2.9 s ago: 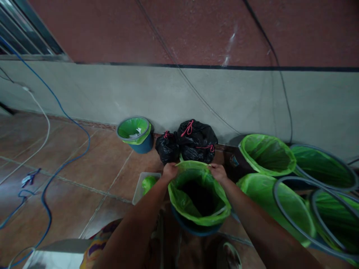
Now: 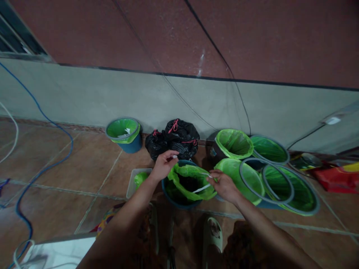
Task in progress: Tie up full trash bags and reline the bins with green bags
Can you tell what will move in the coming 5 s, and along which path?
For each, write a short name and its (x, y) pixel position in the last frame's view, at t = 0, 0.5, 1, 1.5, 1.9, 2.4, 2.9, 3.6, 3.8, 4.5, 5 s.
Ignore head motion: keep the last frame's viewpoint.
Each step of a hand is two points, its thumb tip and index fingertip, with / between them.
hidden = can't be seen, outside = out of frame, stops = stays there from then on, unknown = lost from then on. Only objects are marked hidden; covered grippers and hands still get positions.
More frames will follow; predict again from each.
left hand: (178, 160)/(180, 154) (184, 155)/(184, 152) (184, 153)/(185, 149) (178, 162)/(173, 147) (180, 156)/(182, 161) (205, 180)/(206, 177) (200, 172)/(200, 174) (216, 183)/(213, 179) (207, 174)/(208, 177) (205, 180)/(201, 183) (204, 181)/(204, 184)
right hand: (207, 177)/(207, 183) (212, 165)/(210, 169) (213, 157)/(212, 159) (214, 184)/(212, 180) (212, 171)/(213, 175) (202, 165)/(203, 166) (204, 170)/(204, 171) (204, 179)/(206, 180) (205, 177)/(203, 177) (210, 179)/(206, 176) (204, 179)/(204, 176)

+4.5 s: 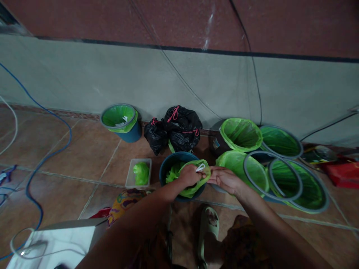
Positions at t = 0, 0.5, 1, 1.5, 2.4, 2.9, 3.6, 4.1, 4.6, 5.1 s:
left hand: (204, 175)/(200, 178) (203, 177)/(203, 180) (196, 167)/(200, 169) (193, 145)/(197, 147) (197, 160)/(196, 168) (196, 151)/(196, 161) (190, 163)/(195, 162) (193, 161)/(190, 160) (183, 159)/(178, 164) (191, 152)/(189, 163)
right hand: (209, 175)/(205, 172) (203, 175)/(203, 171) (213, 165)/(213, 162) (206, 160)/(205, 156) (196, 154)/(194, 148) (204, 151)/(203, 151) (193, 158)/(189, 161) (193, 163)/(187, 160) (199, 160)/(195, 164) (199, 160)/(194, 162)

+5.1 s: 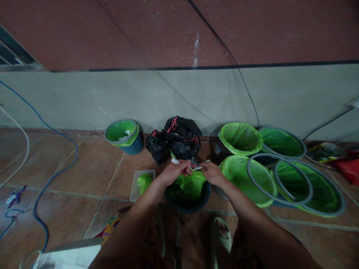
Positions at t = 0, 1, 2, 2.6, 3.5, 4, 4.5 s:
left hand: (191, 161)/(191, 172) (195, 170)/(197, 171) (193, 167)/(193, 171) (194, 170)/(194, 175) (192, 173)/(195, 172) stops
right hand: (201, 168)/(196, 170) (194, 165)/(191, 167) (199, 166)/(194, 165) (193, 167)/(197, 150) (197, 171)/(194, 171) (195, 172)/(191, 175) (198, 170)/(195, 171)

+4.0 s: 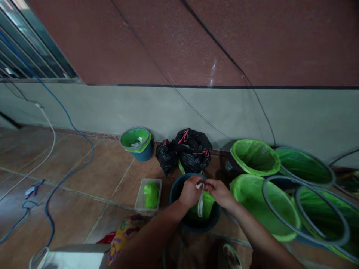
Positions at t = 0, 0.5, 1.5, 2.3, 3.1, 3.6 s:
green trash bag with white drawstring: (202, 205) (204, 206) (200, 211) (198, 208) (192, 143) (182, 132)
left hand: (201, 186)/(206, 186) (202, 186)/(204, 188) (199, 201)/(202, 199) (203, 186)/(209, 184) (188, 155)/(175, 131) (180, 142)/(174, 128)
right hand: (205, 188)/(201, 190) (209, 185)/(206, 186) (206, 203)/(201, 185) (210, 190)/(202, 184) (182, 119)/(189, 122) unknown

